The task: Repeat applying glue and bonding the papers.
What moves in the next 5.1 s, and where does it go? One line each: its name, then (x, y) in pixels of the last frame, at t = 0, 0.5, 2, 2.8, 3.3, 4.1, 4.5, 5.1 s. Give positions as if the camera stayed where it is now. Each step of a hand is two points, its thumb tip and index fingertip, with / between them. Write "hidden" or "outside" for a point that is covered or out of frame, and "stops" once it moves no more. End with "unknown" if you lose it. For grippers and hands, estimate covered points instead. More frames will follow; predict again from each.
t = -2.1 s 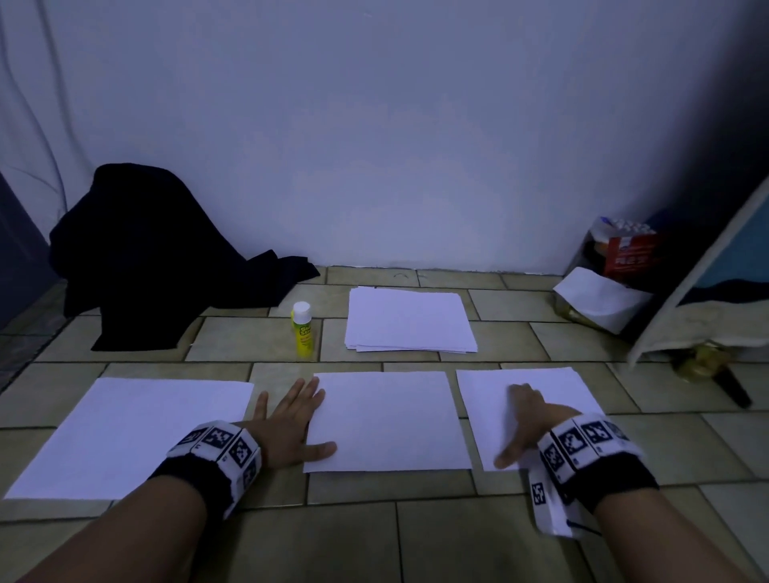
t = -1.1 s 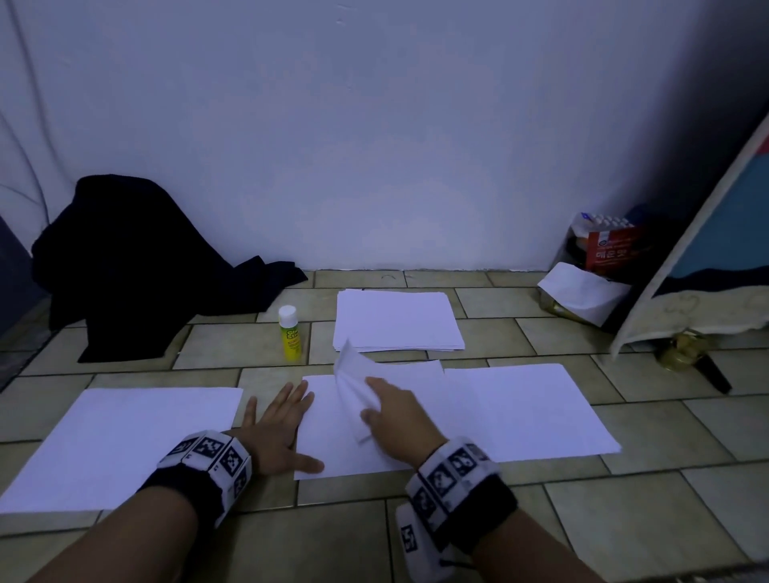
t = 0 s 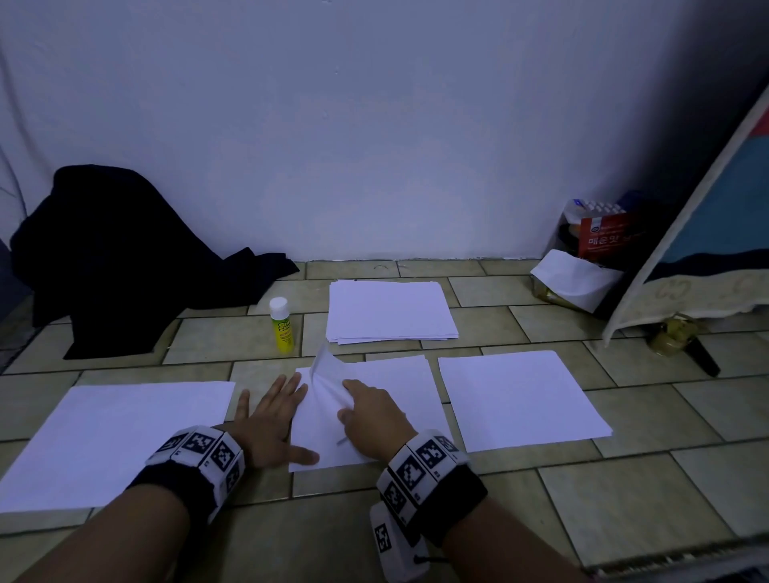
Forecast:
white paper sheet: (377, 404) (378, 405) (368, 410) (369, 411) (366, 411) (345, 442) (351, 441) (356, 443)
left hand: (318, 456)/(303, 382) (318, 457)/(303, 383) (319, 439)/(296, 371) (315, 458)/(298, 374) (315, 457)/(300, 372) (314, 424)/(314, 398) (320, 446)/(303, 376) (321, 429)/(317, 385)
right hand: (341, 405)/(343, 378) (344, 405)/(346, 382) (330, 446)/(341, 399) (312, 446)/(309, 380) (385, 450)/(409, 361) (321, 437)/(335, 387) (329, 439)/(330, 374) (347, 406)/(345, 392)

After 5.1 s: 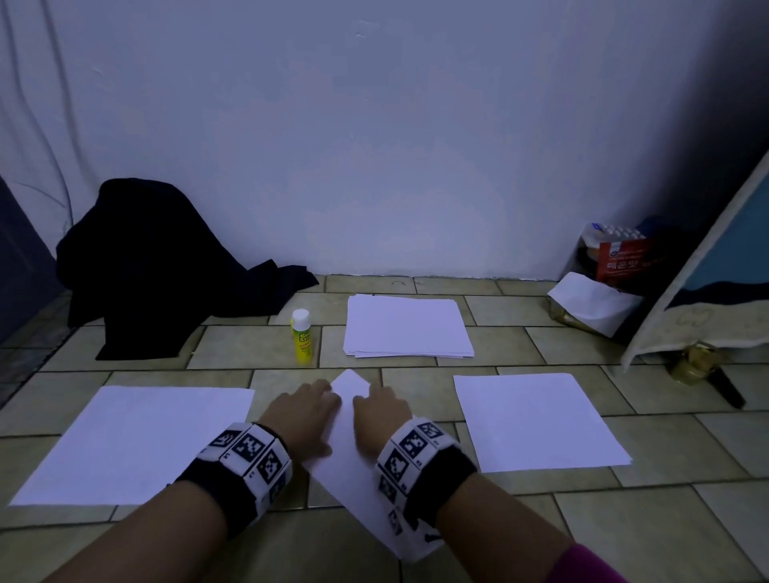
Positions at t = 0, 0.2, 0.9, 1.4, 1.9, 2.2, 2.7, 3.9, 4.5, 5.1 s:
white paper sheet: (370, 457) (372, 436) (359, 431) (360, 432) (358, 460) (365, 460) (369, 460) (374, 430) stops
left hand: (336, 440)/(334, 396) (336, 453)/(322, 401) (336, 462)/(317, 390) (335, 458)/(315, 391) (339, 431)/(344, 422) (348, 472)/(335, 387) (346, 471)/(332, 386) (324, 481)/(316, 385) stops
right hand: (362, 419)/(360, 405) (332, 442)/(337, 397) (374, 440)/(389, 381) (375, 442)/(411, 371) (360, 415)/(370, 390) (341, 442)/(343, 388) (375, 453)/(393, 375) (428, 479)/(425, 381) (427, 476)/(430, 369) (414, 440)/(409, 418)

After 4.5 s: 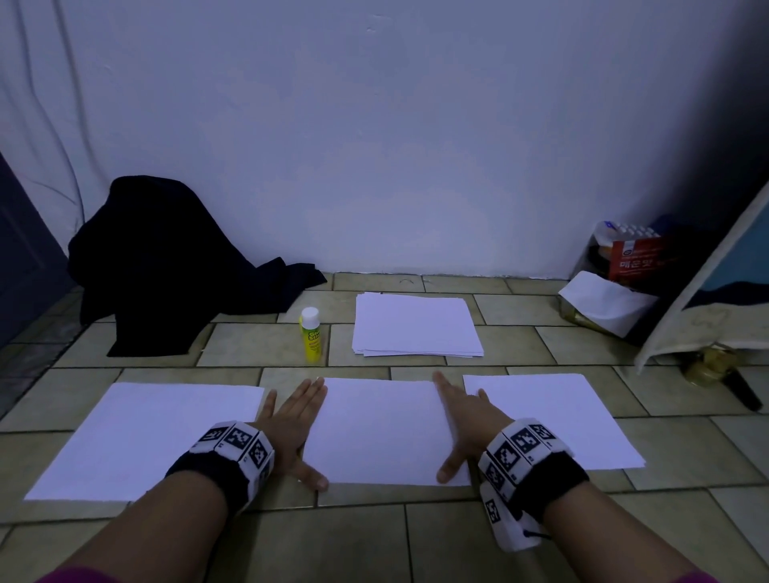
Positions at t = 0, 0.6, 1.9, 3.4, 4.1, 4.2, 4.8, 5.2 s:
white paper sheet: (383, 429) (383, 426) (409, 317) (417, 323) stops
left hand: (334, 486)/(323, 383) (335, 481)/(324, 382) (337, 461)/(323, 384) (328, 464)/(322, 387) (333, 459)/(321, 391) (316, 452)/(309, 390) (236, 466)/(218, 403) (206, 420)/(209, 398)
right hand: (437, 476)/(439, 368) (424, 440)/(419, 418) (458, 323)/(443, 316) (457, 438)/(482, 383) (445, 480)/(483, 381) stops

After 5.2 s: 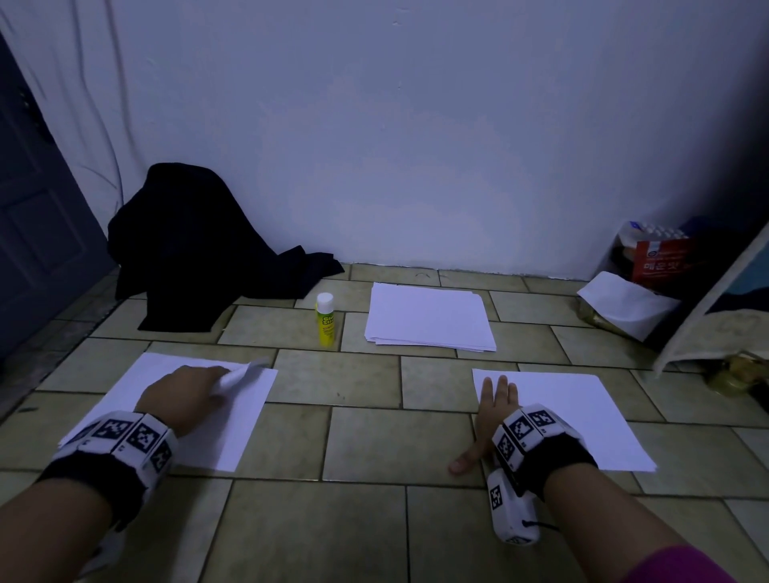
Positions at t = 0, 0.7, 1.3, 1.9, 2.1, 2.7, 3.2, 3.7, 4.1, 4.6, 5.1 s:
white paper sheet: (174, 404) (297, 380) (351, 408) (350, 408) (350, 408) (366, 410) (368, 412) (360, 422) (362, 430) (370, 424) (377, 424)
yellow glue stick: (326, 320) (326, 320) (326, 320) (326, 320) (331, 321) (419, 333) (416, 354) (448, 386) (433, 342) (369, 336) (401, 365)
left hand: (223, 393)/(227, 373) (346, 379)/(331, 352) (357, 427)/(387, 394) (356, 440)/(374, 402) (357, 439)/(374, 399) (384, 436)/(385, 387) (357, 410)/(384, 384) (349, 426)/(377, 391) (363, 431)/(375, 391) (381, 444)/(366, 399) (354, 437)/(366, 392)
right hand: (449, 469)/(491, 376) (450, 469)/(491, 376) (442, 381)/(483, 381) (321, 323)/(333, 308) (330, 320)/(337, 310) (414, 342)/(419, 323) (418, 363)/(414, 344) (444, 397)/(438, 374) (431, 348)/(431, 329) (369, 338)/(366, 323) (402, 370)/(392, 353)

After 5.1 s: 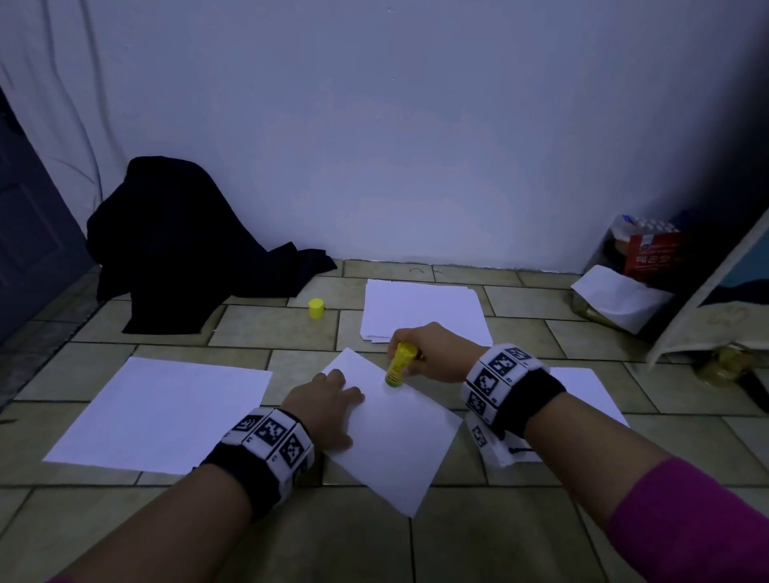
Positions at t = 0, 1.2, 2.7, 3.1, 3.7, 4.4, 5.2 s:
white paper sheet: (377, 424) (367, 429) (384, 436) (393, 425) (387, 423) (386, 408) (390, 406)
yellow glue stick: (400, 364) (405, 339) (396, 341) (365, 340) (458, 380) (417, 312) (325, 317)
left hand: (353, 438)/(365, 392) (375, 442)/(377, 398) (349, 421)/(354, 385) (356, 422)/(350, 384) (344, 412)/(356, 373) (334, 414)/(334, 368) (339, 414)/(326, 367)
right hand: (402, 369)/(390, 353) (405, 340)/(401, 324) (395, 341)/(392, 327) (366, 343)/(361, 328) (457, 385)/(446, 369) (417, 303)/(411, 309) (325, 330)/(334, 307)

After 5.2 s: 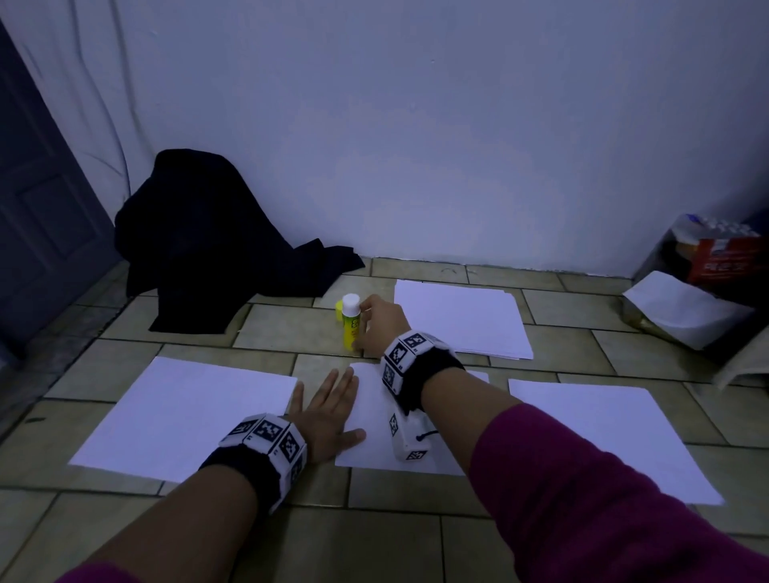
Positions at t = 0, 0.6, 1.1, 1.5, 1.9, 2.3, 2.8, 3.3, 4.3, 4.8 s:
white paper sheet: (613, 433) (613, 433) (610, 443) (614, 440) (583, 401) (453, 412) (447, 418) (447, 420) (430, 425) (433, 426)
left hand: (366, 431)/(352, 374) (365, 443)/(354, 379) (368, 462)/(354, 380) (368, 462)/(353, 381) (369, 462)/(354, 381) (370, 460)/(354, 380) (369, 460)/(352, 380) (369, 461)/(352, 380) (369, 491)/(348, 360) (370, 454)/(356, 371)
right hand: (352, 335)/(362, 311) (532, 461)/(548, 375) (552, 474)/(559, 397) (574, 444)/(565, 401) (540, 369)/(539, 331) (407, 393)/(410, 367) (400, 403)/(404, 378) (397, 408)/(402, 384) (379, 441)/(392, 402) (382, 432)/(396, 405)

